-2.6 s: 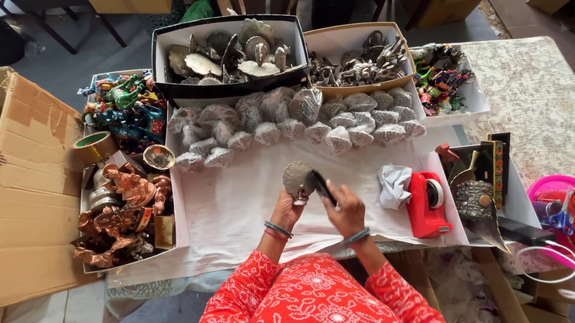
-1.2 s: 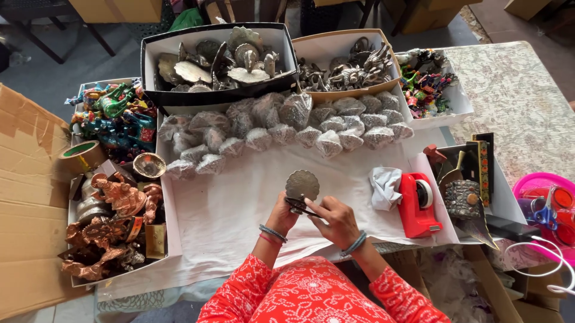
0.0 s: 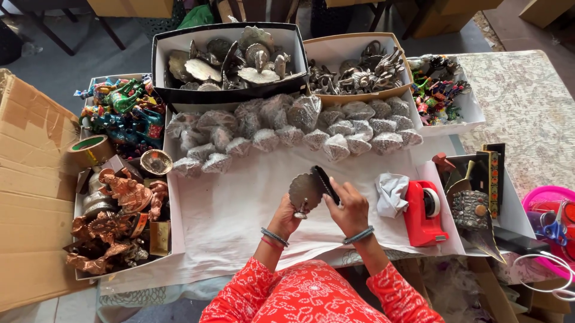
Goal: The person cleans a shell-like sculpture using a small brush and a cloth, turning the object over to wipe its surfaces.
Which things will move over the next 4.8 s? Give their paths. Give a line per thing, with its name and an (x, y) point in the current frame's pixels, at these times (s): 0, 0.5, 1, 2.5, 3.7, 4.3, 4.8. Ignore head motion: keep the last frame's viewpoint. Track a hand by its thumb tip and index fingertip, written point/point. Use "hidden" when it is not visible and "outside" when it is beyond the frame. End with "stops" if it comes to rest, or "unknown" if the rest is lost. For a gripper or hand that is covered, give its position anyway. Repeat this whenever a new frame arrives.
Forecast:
small black brush: (325, 185) (315, 182) (317, 186) (322, 182) (308, 210) (312, 212) (325, 190)
right hand: (325, 196)/(331, 178) (318, 195)/(323, 175) (316, 200)/(323, 180) (322, 193)/(327, 175) (320, 219)/(314, 202) (320, 223)/(316, 204) (322, 200)/(331, 183)

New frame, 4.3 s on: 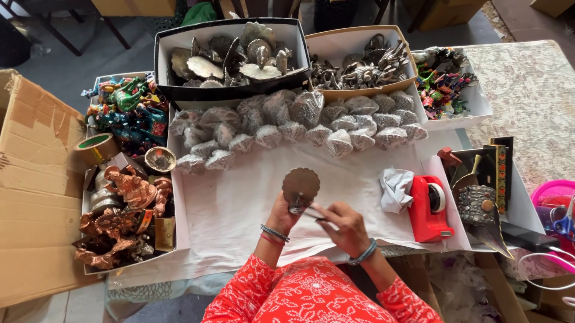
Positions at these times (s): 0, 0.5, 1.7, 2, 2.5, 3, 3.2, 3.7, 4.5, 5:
silver shell-like metal sculpture: (301, 188) (302, 189) (300, 188) (300, 188) (312, 192) (304, 185) (309, 183) (307, 182) (311, 189) (301, 185)
small black brush: (310, 212) (323, 190) (323, 206) (320, 211) (308, 210) (329, 199) (331, 200) (328, 204) (325, 193) (316, 188)
left hand: (290, 184)/(300, 180) (297, 185)/(301, 179) (293, 186)/(297, 182) (293, 187)/(299, 183) (306, 193)/(310, 192) (306, 192)/(289, 175) (309, 193)/(308, 181) (297, 186)/(299, 178) (304, 190)/(309, 182) (295, 186)/(300, 177)
right hand: (319, 223)/(314, 204) (320, 200)/(329, 183) (323, 218)/(328, 198) (323, 221)/(325, 199) (312, 222)/(313, 200) (330, 210)/(337, 197) (330, 207)/(338, 202) (324, 213)/(338, 195) (320, 204)/(325, 195) (315, 196)/(324, 172)

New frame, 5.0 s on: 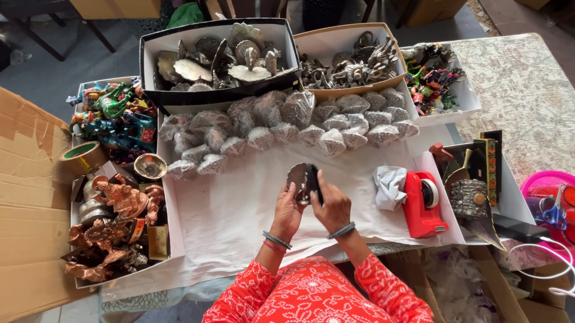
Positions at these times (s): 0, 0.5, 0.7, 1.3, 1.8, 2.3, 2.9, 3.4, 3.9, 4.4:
silver shell-like metal sculpture: (298, 182) (299, 179) (302, 181) (315, 194) (329, 209) (328, 209) (321, 205) (320, 204) (314, 194) (310, 187)
small black brush: (314, 184) (318, 198) (325, 184) (337, 173) (327, 194) (322, 195) (334, 189) (336, 190) (337, 189) (330, 191)
left hand: (292, 183)/(296, 173) (287, 180)/(293, 173) (291, 181)/(297, 174) (300, 184)/(308, 180) (322, 215)/(324, 191) (321, 214)/(323, 193) (315, 213)/(318, 190) (315, 212)/(319, 189) (313, 202)/(309, 180) (315, 198)/(308, 178)
right hand: (313, 193)/(321, 168) (316, 206)/(319, 182) (321, 193)/(329, 169) (338, 185)/(347, 166) (344, 196)/(336, 181) (343, 197)/(328, 185) (348, 193)/(337, 181) (349, 192)/(339, 182) (345, 200)/(341, 181) (329, 203)/(334, 187)

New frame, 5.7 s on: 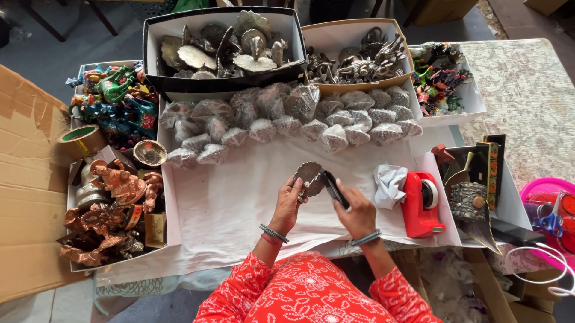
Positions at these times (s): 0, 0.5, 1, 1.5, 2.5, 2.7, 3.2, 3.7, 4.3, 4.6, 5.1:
silver shell-like metal sculpture: (309, 180) (313, 186) (303, 170) (304, 168) (295, 167) (300, 171) (299, 175) (290, 171) (292, 171) (287, 172) (305, 188)
small black brush: (334, 189) (330, 175) (323, 191) (309, 189) (325, 179) (322, 182) (318, 178) (320, 197) (309, 205) (336, 196) (319, 211)
left hand: (299, 179)/(307, 174) (297, 178)/(308, 182) (299, 182)/(297, 165) (302, 188)/(300, 163) (292, 184)/(289, 165) (295, 179)/(298, 171) (287, 172)/(297, 165) (287, 170)/(282, 152) (288, 172)/(281, 152) (272, 165)/(282, 158) (291, 172)/(304, 158)
right hand: (334, 201)/(338, 178) (333, 187)/(329, 163) (321, 203)/(328, 181) (306, 201)/(314, 181) (322, 194)/(333, 169) (322, 194)/(326, 173) (317, 189)/(321, 167) (318, 207)/(324, 187) (308, 216)/(313, 194) (336, 205)/(341, 193) (320, 212)/(317, 202)

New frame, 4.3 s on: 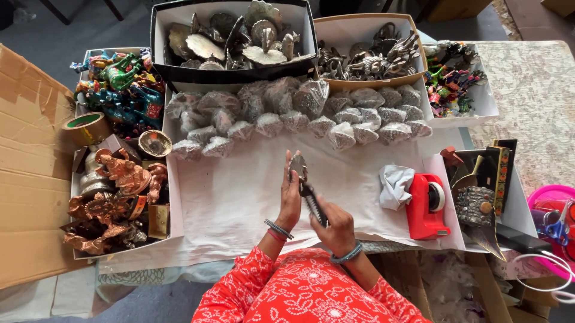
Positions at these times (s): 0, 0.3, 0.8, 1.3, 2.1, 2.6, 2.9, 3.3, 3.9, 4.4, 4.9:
silver shell-like metal sculpture: (298, 170) (292, 171) (311, 188) (300, 172) (309, 172) (309, 176) (300, 177) (312, 193) (317, 205) (308, 181) (326, 188)
small black brush: (314, 205) (341, 197) (325, 211) (318, 206) (318, 218) (331, 206) (353, 195) (332, 186) (333, 190) (343, 184) (378, 204)
left hand: (294, 171)/(288, 151) (279, 163)/(288, 156) (298, 171)/(311, 158) (287, 167)/(295, 156) (301, 169)/(299, 148) (289, 165)/(306, 156) (279, 164)/(300, 154) (294, 169)/(322, 178) (300, 172)/(332, 189) (299, 164)/(313, 167) (326, 185)/(327, 181)
right hand: (312, 216)/(318, 195) (341, 206)/(347, 194) (325, 212)/(321, 203) (314, 216)/(321, 202) (322, 227)/(316, 209) (330, 206)/(328, 200) (350, 204)/(358, 191) (333, 196)/(337, 179) (339, 198)/(337, 182) (345, 196)/(347, 178) (372, 212)/(380, 205)

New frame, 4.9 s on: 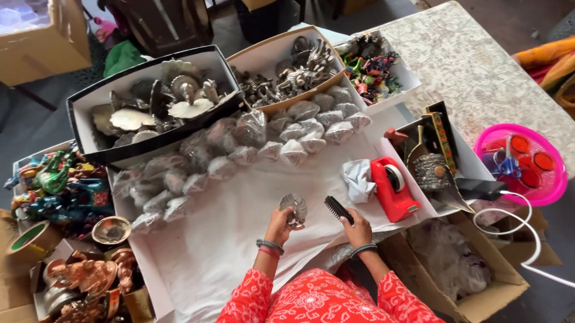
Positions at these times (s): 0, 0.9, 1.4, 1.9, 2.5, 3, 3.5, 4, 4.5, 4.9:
silver shell-like metal sculpture: (293, 209) (286, 201) (283, 196) (293, 204) (306, 208) (308, 217) (304, 206) (300, 208) (286, 205) (300, 202)
small black brush: (339, 210) (362, 235) (362, 235) (362, 235) (362, 235) (362, 235) (362, 235) hidden hidden hidden
crumpled white wiping cloth: (358, 179) (329, 180) (308, 174) (304, 188) (302, 175) (300, 191) (307, 173) (316, 193) (311, 202) (311, 192)
left hand: (292, 207)/(292, 202) (275, 199)/(276, 196) (283, 211)/(277, 196) (300, 222)/(295, 198) (308, 219)/(305, 202) (316, 221)/(312, 208) (306, 222)/(296, 198) (309, 222)/(299, 200) (298, 218)/(287, 205) (311, 218)/(303, 198)
right hand: (341, 216)/(347, 207) (330, 209)/(329, 193) (316, 189)/(312, 174) (311, 208)/(305, 196) (318, 192)/(315, 182) (314, 208)/(309, 202) (323, 190)/(315, 182) (330, 224)/(316, 218) (332, 231)/(316, 227) (326, 212)/(318, 197)

